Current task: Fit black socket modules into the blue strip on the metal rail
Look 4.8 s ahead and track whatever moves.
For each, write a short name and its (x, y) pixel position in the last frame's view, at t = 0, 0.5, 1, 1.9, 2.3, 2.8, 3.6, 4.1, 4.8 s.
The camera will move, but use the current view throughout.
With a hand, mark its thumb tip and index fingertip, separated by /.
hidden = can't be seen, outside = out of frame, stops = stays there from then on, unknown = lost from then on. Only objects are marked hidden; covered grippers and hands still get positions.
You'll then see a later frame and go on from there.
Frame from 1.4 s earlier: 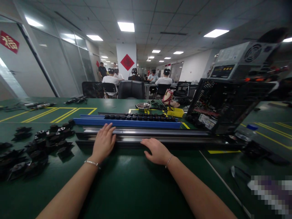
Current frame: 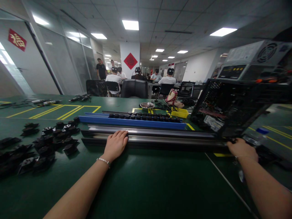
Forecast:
black socket module: (229, 141) (229, 140) (225, 140) (221, 141) (218, 140) (212, 141) (203, 140) (197, 139) (193, 139)
right hand: (228, 140)/(235, 141) (225, 140)/(231, 141) (220, 140)/(226, 140) (216, 139)/(221, 140) (213, 139)/(218, 140) (207, 139)/(212, 140) (198, 139)/(202, 140) (193, 138)/(197, 140) (188, 138)/(192, 139)

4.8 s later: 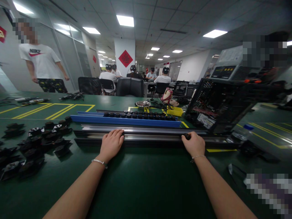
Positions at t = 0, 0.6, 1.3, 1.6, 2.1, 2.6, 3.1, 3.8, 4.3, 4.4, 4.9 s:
black socket module: (187, 136) (181, 137) (174, 136) (172, 136) (168, 137) (163, 137) (158, 137) (153, 136) (149, 136) (148, 137) (146, 136)
left hand: (123, 136)/(124, 131) (123, 136)/(124, 131) (123, 136)/(124, 131) (123, 136)/(124, 131) (123, 136)/(124, 131) (123, 136)/(124, 131) (123, 136)/(124, 131) (124, 137)/(124, 131) (124, 137)/(124, 130) (124, 137)/(125, 130) (132, 142)/(134, 132)
right hand: (183, 136)/(187, 137) (177, 136)/(181, 137) (170, 135)/(174, 137) (169, 136)/(172, 137) (165, 137)/(167, 136) (161, 139)/(162, 134) (157, 140)/(159, 133) (152, 139)/(153, 134) (148, 139)/(150, 133) (148, 139)/(149, 133) (146, 140)/(148, 133)

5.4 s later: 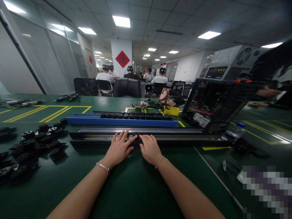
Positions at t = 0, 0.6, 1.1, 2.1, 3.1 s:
black socket module: (138, 137) (133, 135) (129, 135) (122, 135) (110, 135)
left hand: (132, 146)/(136, 136) (135, 147)/(138, 137) (132, 145)/(133, 137) (127, 144)/(128, 136) (113, 138)/(116, 136)
right hand: (140, 143)/(139, 135) (140, 146)/(136, 139) (143, 144)/(145, 140) stops

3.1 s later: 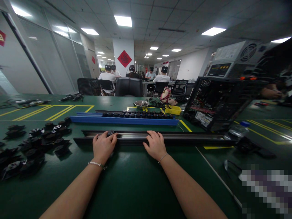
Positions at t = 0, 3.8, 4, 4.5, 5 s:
long black metal rail: (167, 139) (162, 135) (147, 133) (155, 129) (155, 129)
left hand: (114, 136)/(117, 134) (75, 130)/(73, 128) (92, 123)/(91, 120) (102, 119)/(101, 117) (98, 114)/(98, 115)
right hand: (144, 143)/(145, 140) (144, 141)/(145, 140) (150, 132)/(150, 132) (174, 123)/(174, 120) (181, 122)/(183, 121)

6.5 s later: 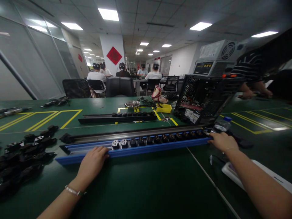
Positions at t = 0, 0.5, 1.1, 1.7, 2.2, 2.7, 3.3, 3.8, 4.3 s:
black socket module: (115, 145) (116, 142) (112, 143) (108, 143) (102, 143) (100, 143) (98, 143) (92, 143) (86, 144)
left hand: (107, 154)/(109, 152) (122, 148)/(121, 137) (120, 152)/(118, 141) (116, 150)/(114, 140) (113, 149)/(108, 139) (109, 147)/(105, 140) (106, 146)/(104, 140) (97, 145)/(98, 140) (92, 144)/(93, 141)
right hand: (210, 140)/(209, 140) (157, 133)/(156, 127) (140, 142)/(138, 135) stops

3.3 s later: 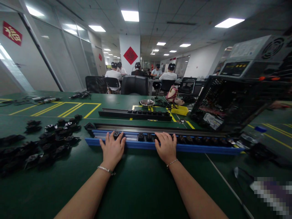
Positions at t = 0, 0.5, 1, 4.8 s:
black socket module: (117, 134) (111, 134) (107, 134) hidden
left hand: (124, 139)/(122, 133) (116, 136)/(117, 132) (113, 135)/(113, 132) unknown

